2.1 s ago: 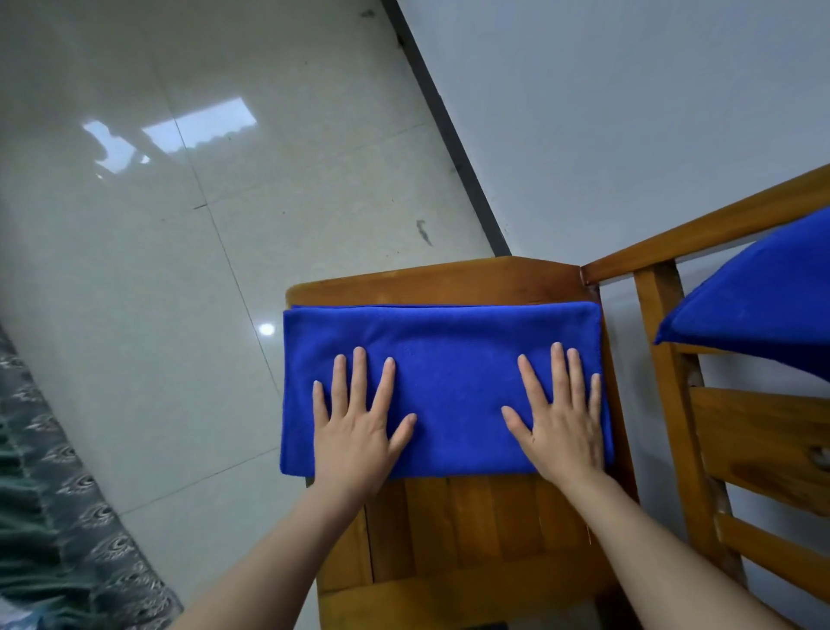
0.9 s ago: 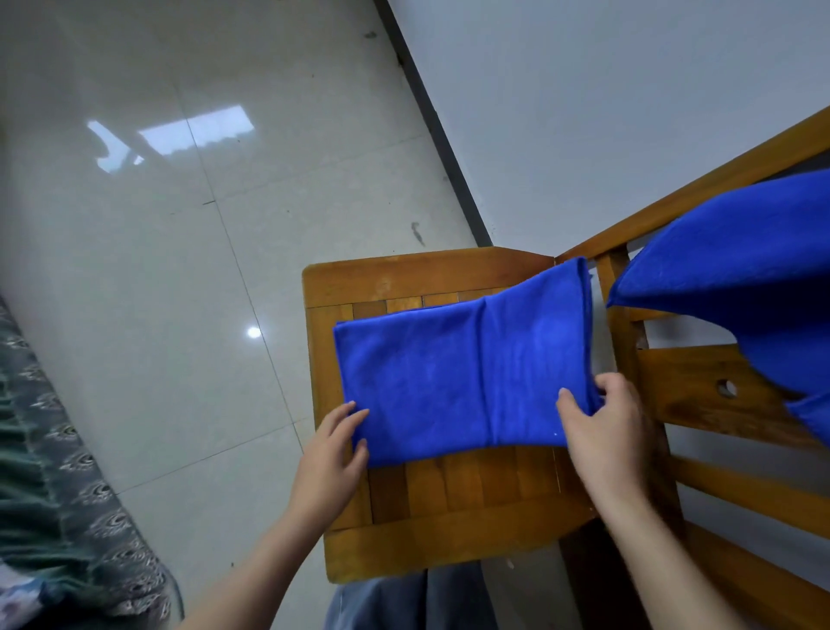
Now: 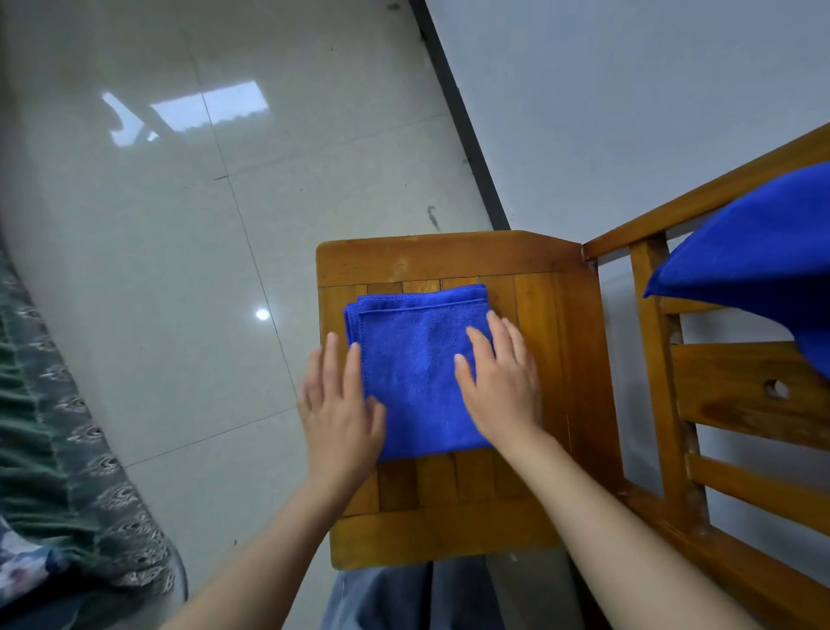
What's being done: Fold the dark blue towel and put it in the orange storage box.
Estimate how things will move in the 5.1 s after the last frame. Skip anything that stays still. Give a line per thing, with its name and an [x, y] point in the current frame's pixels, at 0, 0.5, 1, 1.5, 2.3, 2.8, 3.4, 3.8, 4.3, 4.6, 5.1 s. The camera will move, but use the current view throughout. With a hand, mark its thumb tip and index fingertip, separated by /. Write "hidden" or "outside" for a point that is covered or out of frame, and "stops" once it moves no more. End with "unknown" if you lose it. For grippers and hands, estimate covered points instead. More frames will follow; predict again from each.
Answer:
dark blue towel: [421, 373] [427, 370] [435, 410] [427, 514] hidden hidden hidden hidden hidden hidden hidden
left hand: [370, 395]/[351, 348] [420, 368]/[384, 327] [396, 504]/[418, 443] [389, 580]/[408, 548] unknown
right hand: [460, 350]/[471, 335] [446, 369]/[463, 323] [477, 475]/[466, 448] [471, 583]/[457, 570] unknown

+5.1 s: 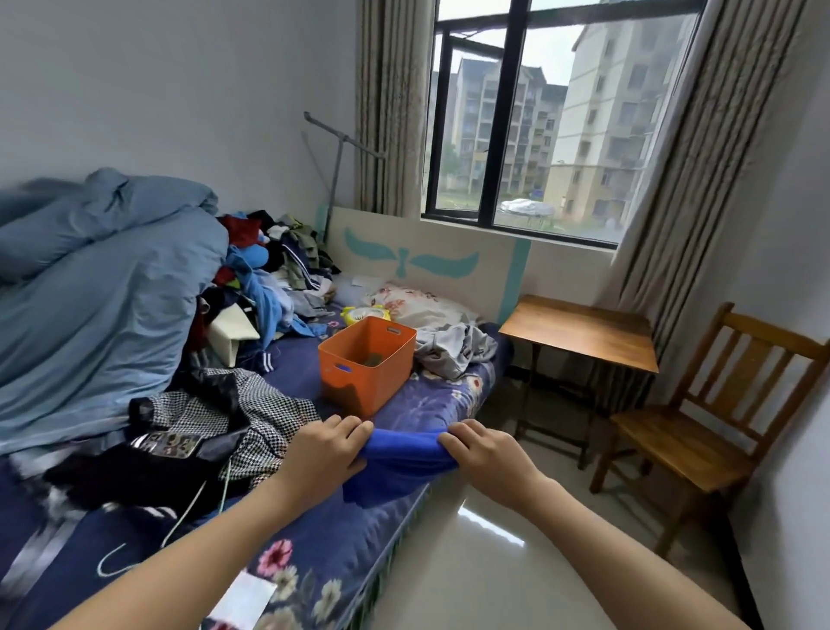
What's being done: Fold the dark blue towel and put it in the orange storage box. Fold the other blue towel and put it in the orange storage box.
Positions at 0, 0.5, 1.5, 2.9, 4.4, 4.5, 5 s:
dark blue towel: [399, 462] [426, 403] [510, 340] [389, 314] [388, 348] stops
left hand: [359, 453]/[366, 425] [398, 409]/[403, 384] [496, 339]/[494, 334] [378, 312]/[377, 313] [376, 343]/[367, 340] [378, 342]/[370, 335] [365, 271]/[356, 271]
right hand: [455, 450]/[443, 439] [464, 387]/[455, 382] [533, 332]/[525, 328] [398, 309]/[389, 308] [394, 327]/[388, 325] [396, 319]/[388, 314] [391, 276]/[385, 266]

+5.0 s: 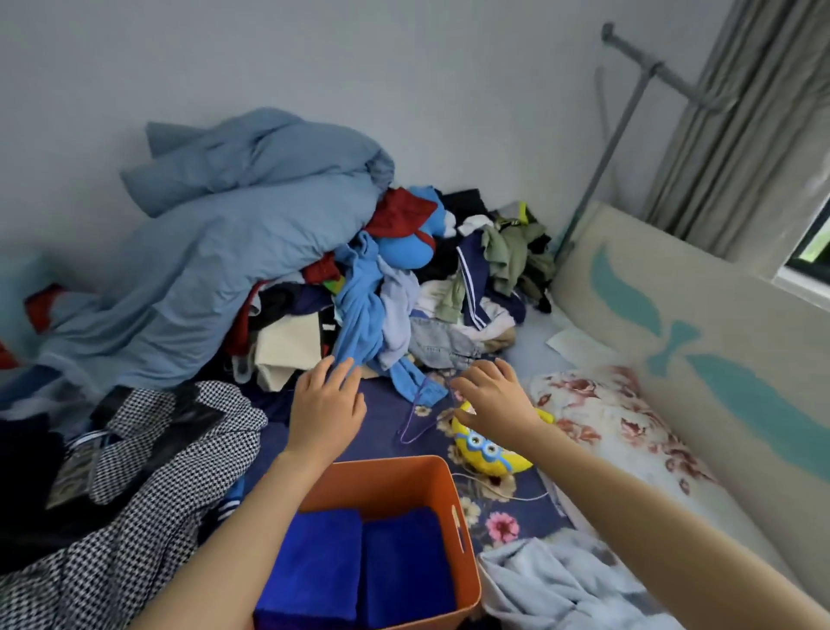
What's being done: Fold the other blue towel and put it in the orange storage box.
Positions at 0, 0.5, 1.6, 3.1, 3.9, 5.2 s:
left hand: [356, 398]/[350, 382] outside/[155, 622] unknown
right hand: [460, 430]/[459, 397] [340, 523]/[318, 484] unknown

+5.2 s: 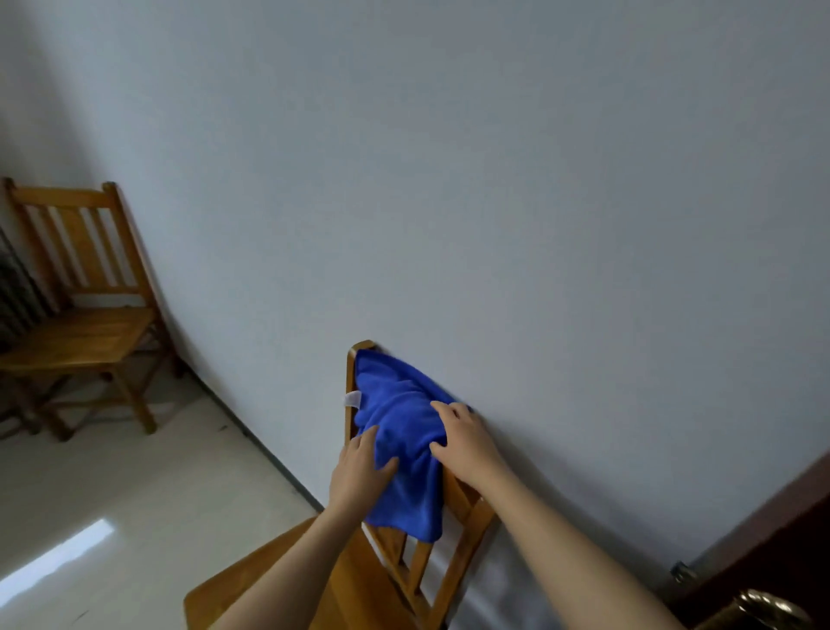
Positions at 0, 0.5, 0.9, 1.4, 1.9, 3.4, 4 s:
blue towel with white label: [405, 435] [401, 450] [354, 543] outside outside outside outside
left hand: [397, 453]/[377, 421] [387, 448]/[385, 428] [322, 510]/[322, 487] [204, 614]/[217, 605] [114, 589]/[147, 553] [90, 596]/[126, 553] outside/[10, 509]
right hand: [431, 438]/[433, 395] [425, 438]/[420, 425] [370, 513]/[364, 496] [282, 575]/[274, 574] outside/[231, 552] [58, 548]/[57, 559] [241, 462]/[226, 393]

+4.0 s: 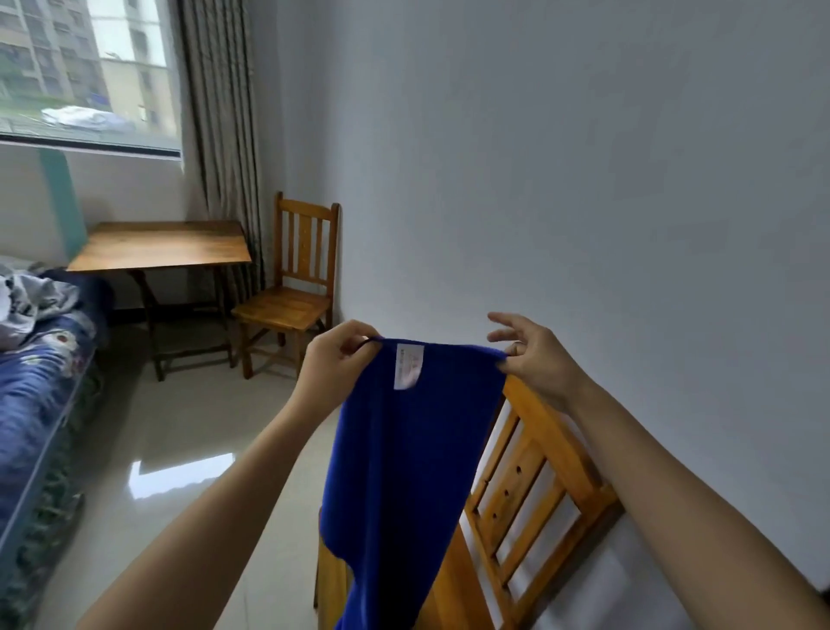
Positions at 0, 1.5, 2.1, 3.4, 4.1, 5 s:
blue towel with white label: [405, 468] [442, 411] [420, 382] [417, 597] [401, 571] [396, 607]
left hand: [373, 341]/[383, 340] [325, 283]/[326, 274] [306, 293]/[306, 285] [320, 591]/[323, 584] [321, 550]/[321, 547] [321, 561]/[322, 560]
right hand: [482, 359]/[478, 322] [552, 272]/[544, 284] [543, 289]/[535, 303] [508, 536]/[502, 552] [469, 530]/[466, 542] [452, 531]/[453, 541]

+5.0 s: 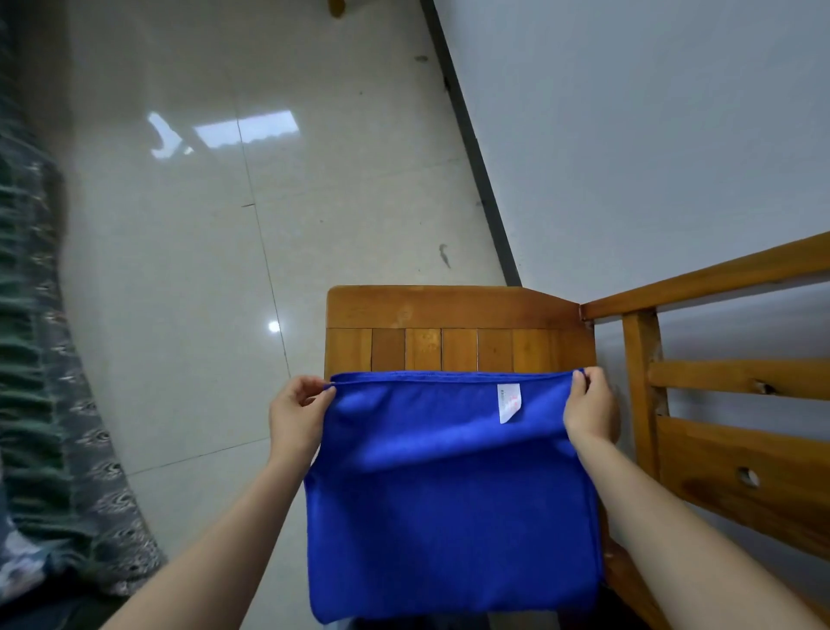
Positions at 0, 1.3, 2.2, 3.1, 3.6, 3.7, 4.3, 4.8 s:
blue towel with white label: [451, 491] [451, 495] [420, 423] [458, 454] [468, 508] [468, 571] [439, 485] [437, 431]
left hand: [328, 389]/[329, 387] [321, 391]/[330, 391] [90, 391]/[58, 398] [139, 318]/[121, 324] [184, 439]/[180, 461] [159, 492]/[146, 533] [275, 359]/[246, 325] [314, 562]/[294, 538]
right hand: [582, 372]/[576, 381] [560, 390]/[559, 356] outside/[714, 355] [788, 302]/[779, 304] [763, 438]/[749, 426] [782, 476]/[778, 475] [619, 361]/[664, 319] [548, 557]/[585, 535]

